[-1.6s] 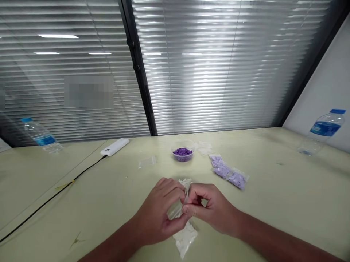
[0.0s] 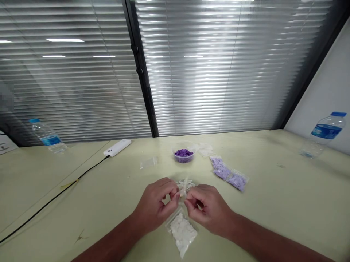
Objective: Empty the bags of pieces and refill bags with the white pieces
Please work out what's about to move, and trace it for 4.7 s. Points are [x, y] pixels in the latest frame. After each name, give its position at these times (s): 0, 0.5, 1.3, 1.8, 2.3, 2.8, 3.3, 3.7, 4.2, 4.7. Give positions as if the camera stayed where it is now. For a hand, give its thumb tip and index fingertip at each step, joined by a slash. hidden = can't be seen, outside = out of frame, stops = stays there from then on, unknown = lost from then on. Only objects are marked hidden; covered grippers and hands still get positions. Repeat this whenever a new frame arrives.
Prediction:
small clear zip bag: [183, 192] [184, 185] [186, 188] [182, 184] [177, 182] [168, 174] [164, 169] stops
small clear zip bag: [182, 232] [182, 232] [182, 232] [182, 232] [182, 232] [182, 232] [181, 234] [185, 223] [186, 183] [181, 187]
left hand: [178, 194]/[171, 204] [176, 180]/[172, 193] [186, 202]/[185, 181] [189, 195]/[185, 175] [187, 191]/[184, 178] [177, 178]/[172, 175] [166, 171]/[161, 161] [168, 173]/[169, 174] [180, 183]/[176, 192] [185, 203]/[182, 209]
right hand: [189, 205]/[195, 209] [188, 195]/[187, 176] [194, 193]/[197, 187] [189, 186]/[191, 180] [191, 191]/[184, 179] [184, 219]/[193, 207] [195, 234]/[179, 221] [190, 239]/[180, 215] [190, 191]/[191, 172] [188, 199]/[191, 204]

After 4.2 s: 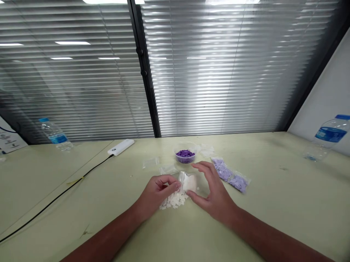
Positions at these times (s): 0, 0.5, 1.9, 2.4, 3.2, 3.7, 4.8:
small clear zip bag: [188, 183] [183, 186] [188, 192] [187, 191] [191, 194] [190, 189] [184, 176]
left hand: [182, 183]/[178, 192] [186, 202]/[184, 208] [178, 197]/[178, 203] [179, 183]/[174, 194] [183, 187]/[176, 198] [178, 192]/[180, 183] [178, 179]/[178, 180]
right hand: [191, 191]/[193, 172] [190, 198]/[192, 203] [195, 205]/[199, 207] [185, 205]/[185, 175] [187, 204]/[182, 183] [190, 194]/[186, 178] [194, 186]/[190, 174]

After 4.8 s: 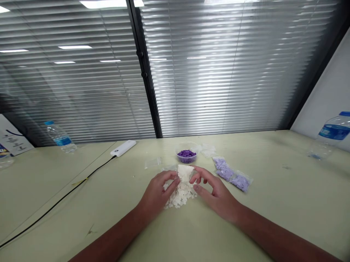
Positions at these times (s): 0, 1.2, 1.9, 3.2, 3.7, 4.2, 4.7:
small clear zip bag: [185, 175] [171, 181] [158, 177] [160, 185] [155, 172] [157, 171] [152, 171]
left hand: [180, 179]/[180, 180] [177, 180]/[182, 175] [146, 162]/[168, 177] [166, 166]/[167, 177] [166, 166]/[165, 165] [164, 171]/[164, 166] [163, 167]/[161, 155]
right hand: [196, 185]/[191, 174] [193, 197]/[184, 177] [193, 197]/[185, 193] [193, 197]/[187, 197] [198, 185]/[193, 183] [198, 183]/[194, 182] [199, 182]/[195, 180]

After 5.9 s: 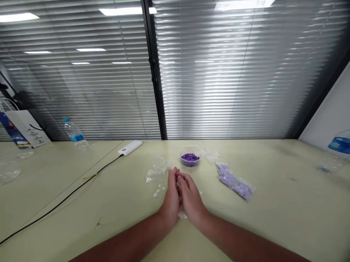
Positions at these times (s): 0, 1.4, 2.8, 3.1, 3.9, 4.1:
small clear zip bag: [156, 172] hidden [161, 165] [160, 171] [161, 175] [171, 176]
pile of small white pieces: [180, 198] [180, 194] [189, 187] [188, 187] [188, 186] [190, 182]
left hand: [171, 170]/[179, 168] [165, 177]/[170, 175] [162, 170]/[158, 167] [161, 166]/[168, 168] [162, 165]/[173, 169] [175, 178]/[179, 179]
right hand: [180, 176]/[175, 175] [174, 191]/[179, 192] [188, 160]/[193, 168] [188, 160]/[193, 167] [186, 158]/[191, 166] [186, 154]/[191, 164]

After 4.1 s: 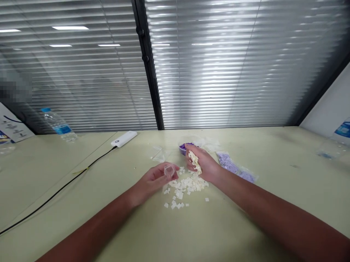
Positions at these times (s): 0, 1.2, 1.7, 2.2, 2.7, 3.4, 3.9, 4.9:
small clear zip bag: [169, 172] [185, 174] [185, 174] [185, 173] [183, 172] [178, 170] [184, 169] [187, 176]
pile of small white pieces: [190, 176] [191, 170] [191, 172] [191, 172] [188, 174] [190, 194] stops
left hand: [173, 172]/[178, 173] [192, 172]/[191, 177] [192, 172]/[189, 177] [192, 171]/[188, 174] [187, 169]/[183, 179] [180, 168]/[180, 176] [185, 170]/[186, 166] [192, 177]/[191, 172]
right hand: [185, 145]/[191, 155] [185, 138]/[188, 147] [184, 140]/[187, 148] [184, 139]/[187, 147] [181, 141]/[184, 151] [182, 138]/[168, 160] [198, 166]/[194, 169] [194, 187]/[188, 176]

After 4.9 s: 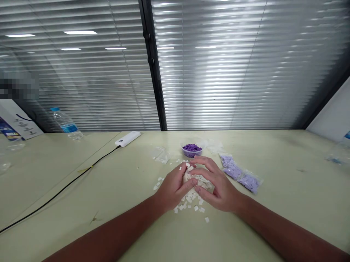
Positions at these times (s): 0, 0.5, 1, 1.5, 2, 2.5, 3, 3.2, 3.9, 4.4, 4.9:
small clear zip bag: [190, 176] [191, 175] [193, 173] [198, 173] [196, 171] [195, 171] [195, 176] [193, 171] [194, 166] [193, 165] [190, 169]
left hand: [196, 177]/[194, 172] [201, 180]/[196, 168] [192, 172]/[195, 165] [189, 172]/[196, 170] [190, 169]/[183, 181] [190, 164]/[198, 172] [200, 180]/[199, 171] [198, 177]/[194, 166] [190, 167]/[192, 162] [193, 168]/[194, 173] [197, 171]/[194, 169]
right hand: [197, 187]/[192, 176] [200, 180]/[196, 173] [203, 168]/[204, 173] [208, 164]/[207, 170] [203, 171]/[201, 164] [202, 172]/[201, 164] [207, 180]/[194, 171] [208, 175]/[202, 171] [203, 170]/[202, 172] [201, 171]/[198, 169] [202, 172]/[199, 167]

